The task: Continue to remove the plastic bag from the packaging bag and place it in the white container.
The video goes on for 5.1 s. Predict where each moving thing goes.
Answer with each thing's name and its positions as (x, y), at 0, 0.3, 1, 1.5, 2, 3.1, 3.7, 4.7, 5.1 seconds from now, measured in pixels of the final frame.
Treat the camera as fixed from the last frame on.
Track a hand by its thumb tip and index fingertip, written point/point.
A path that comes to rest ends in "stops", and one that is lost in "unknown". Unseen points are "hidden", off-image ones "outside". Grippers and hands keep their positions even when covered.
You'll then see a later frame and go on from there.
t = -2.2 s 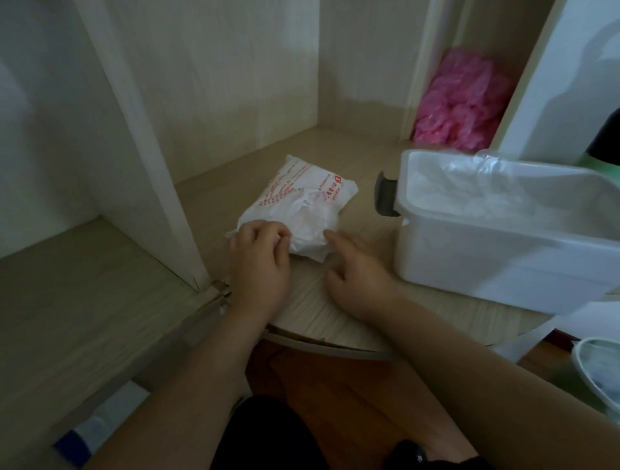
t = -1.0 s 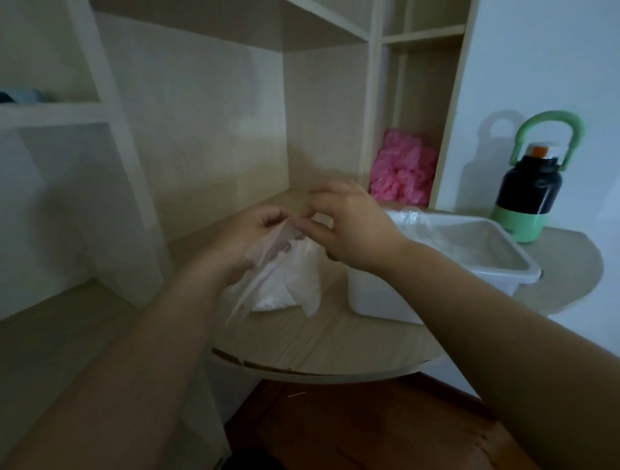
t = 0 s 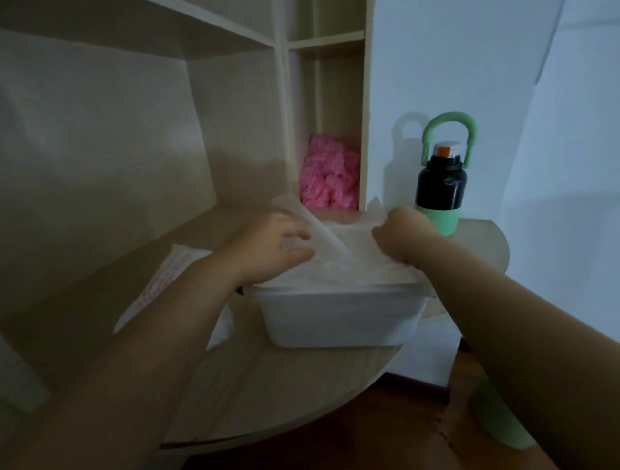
clear plastic glove: (334, 254) (347, 259) (316, 263) (316, 263) hidden hidden hidden hidden hidden
clear plastic glove: hidden hidden hidden hidden (175, 324) (176, 324) (147, 331) (209, 247) (271, 255)
left hand: (315, 247)/(310, 235) (319, 253)/(296, 261) (301, 238)/(306, 237) (182, 323)/(192, 306) (174, 346)/(179, 344) (181, 356)/(178, 336) (105, 326)/(118, 326) (198, 238)/(234, 237) (256, 239)/(260, 231)
right hand: (383, 229)/(385, 234) (366, 223)/(370, 194) (332, 253)/(332, 226) (180, 310)/(171, 291) (209, 347)/(209, 299) (187, 368)/(175, 339) (183, 364)/(191, 333) (217, 240)/(198, 219) (284, 218)/(287, 217)

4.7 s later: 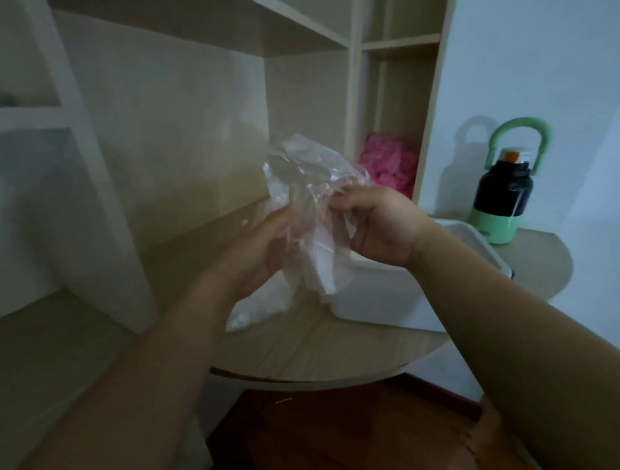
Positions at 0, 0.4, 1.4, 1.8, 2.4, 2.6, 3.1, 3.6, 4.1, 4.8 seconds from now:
clear plastic glove: (312, 213) (355, 228) (402, 250) (386, 247) (386, 247) hidden hidden hidden hidden hidden
clear plastic glove: hidden hidden hidden hidden hidden (257, 287) (236, 266) (239, 269) (277, 332) (280, 400)
left hand: (301, 206)/(323, 211) (340, 215)/(346, 208) (384, 271)/(391, 259) (377, 231)/(382, 221) (270, 315)/(267, 299) (259, 304)/(263, 304) (207, 245)/(213, 247) (257, 212)/(269, 218) (303, 248)/(310, 238) (290, 347)/(284, 334)
right hand: (320, 207)/(304, 190) (368, 199)/(371, 199) (410, 273)/(412, 252) (394, 242)/(397, 217) (279, 307)/(276, 279) (278, 311)/(280, 274) (257, 319)/(259, 296) (268, 218)/(262, 173) (313, 226)/(309, 240) (296, 356)/(304, 323)

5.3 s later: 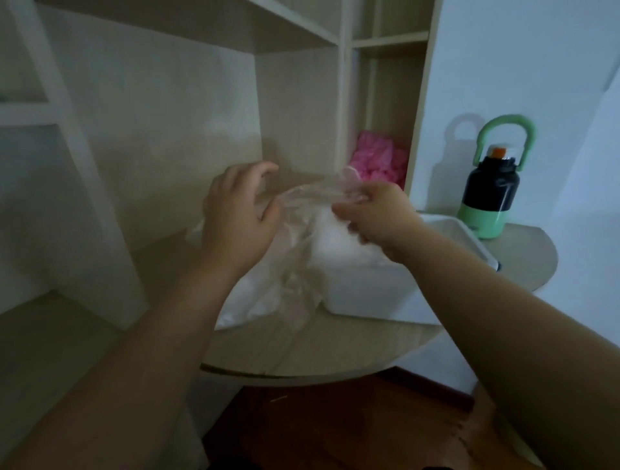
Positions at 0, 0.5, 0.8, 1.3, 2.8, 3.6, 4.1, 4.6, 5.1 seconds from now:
clear plastic glove: (305, 237) (400, 243) (394, 248) (364, 243) hidden hidden hidden hidden hidden
clear plastic glove: hidden hidden hidden hidden (240, 280) (242, 259) (287, 257) (302, 264) (333, 249)
left hand: (275, 196)/(271, 173) (383, 234)/(379, 225) (371, 255)/(377, 247) (352, 209)/(359, 198) (224, 271)/(230, 271) (262, 197)/(273, 200) (275, 194)/(285, 197) (302, 186)/(298, 202) (322, 189)/(323, 192)
right hand: (335, 208)/(339, 201) (419, 224)/(443, 200) (397, 246)/(398, 224) (378, 227)/(375, 206) (254, 317)/(250, 295) (261, 207)/(254, 184) (323, 179)/(331, 201) (335, 192)/(342, 204) (368, 189)/(362, 200)

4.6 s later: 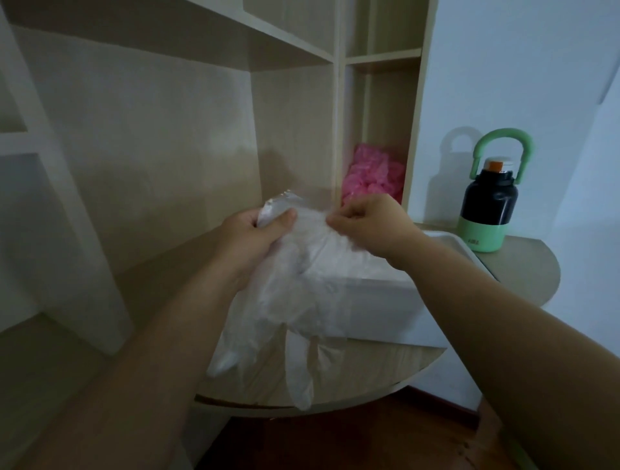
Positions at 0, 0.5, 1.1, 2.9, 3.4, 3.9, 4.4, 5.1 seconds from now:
clear plastic glove: (295, 286) (330, 266) (336, 266) (374, 253) (371, 262) (378, 268) (339, 242) (338, 240)
left hand: (294, 206)/(291, 222) (315, 207)/(317, 210) (329, 211)/(337, 231) (325, 218)/(320, 219) (377, 251)/(341, 258) (350, 286)/(347, 283) (348, 208)/(356, 203) (334, 203)/(333, 197)
right hand: (328, 211)/(336, 223) (363, 207)/(357, 219) (366, 196)/(360, 213) (441, 240)/(446, 225) (388, 288)/(388, 273) (400, 293)/(392, 287) (344, 227)/(341, 190) (355, 209)/(355, 213)

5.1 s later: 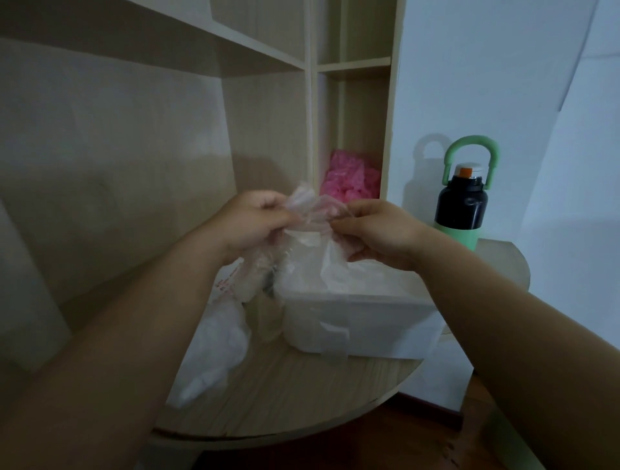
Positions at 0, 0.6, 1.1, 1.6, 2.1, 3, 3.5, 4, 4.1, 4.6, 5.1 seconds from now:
clear plastic glove: (305, 257) (342, 255) (370, 271) (358, 275) (361, 276) hidden hidden hidden hidden hidden hidden
clear plastic glove: hidden hidden hidden hidden hidden (190, 334) (160, 318) (241, 286) (262, 281) (355, 256) (355, 269)
left hand: (304, 215)/(303, 210) (298, 205)/(300, 181) (351, 286)/(349, 269) (336, 298)/(339, 281) (215, 274)/(224, 258) (169, 318)/(176, 315) (192, 246)/(204, 248) (251, 244)/(248, 233) (271, 229)/(267, 230) (318, 211)/(322, 201) (341, 296)/(346, 273)
right hand: (326, 222)/(325, 226) (389, 233)/(388, 238) (367, 254)/(373, 234) (362, 291)/(368, 262) (241, 271)/(238, 263) (221, 364)/(226, 340) (194, 287)/(211, 221) (290, 224)/(294, 237) (290, 225)/(308, 199) (402, 237)/(410, 244) (360, 276)/(372, 270)

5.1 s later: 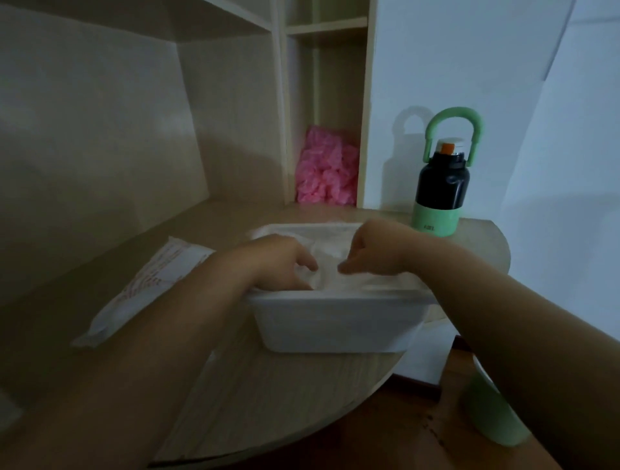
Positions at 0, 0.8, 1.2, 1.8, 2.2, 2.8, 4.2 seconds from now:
clear plastic glove: (329, 260) (318, 277) hidden hidden hidden hidden hidden
clear plastic glove: hidden hidden (167, 326) (162, 327) (169, 332) (162, 337) (183, 284)
left hand: (315, 290)/(322, 263) (175, 283)/(182, 269) (190, 357)/(176, 331) (163, 351)/(169, 341) (165, 352)/(175, 350) (133, 353)/(139, 352) (172, 203)/(187, 211)
right hand: (336, 267)/(349, 259) (177, 284)/(174, 276) (206, 352)/(209, 311) (195, 364)/(190, 319) (199, 371)/(198, 322) (183, 378)/(193, 328) (220, 157)/(214, 154)

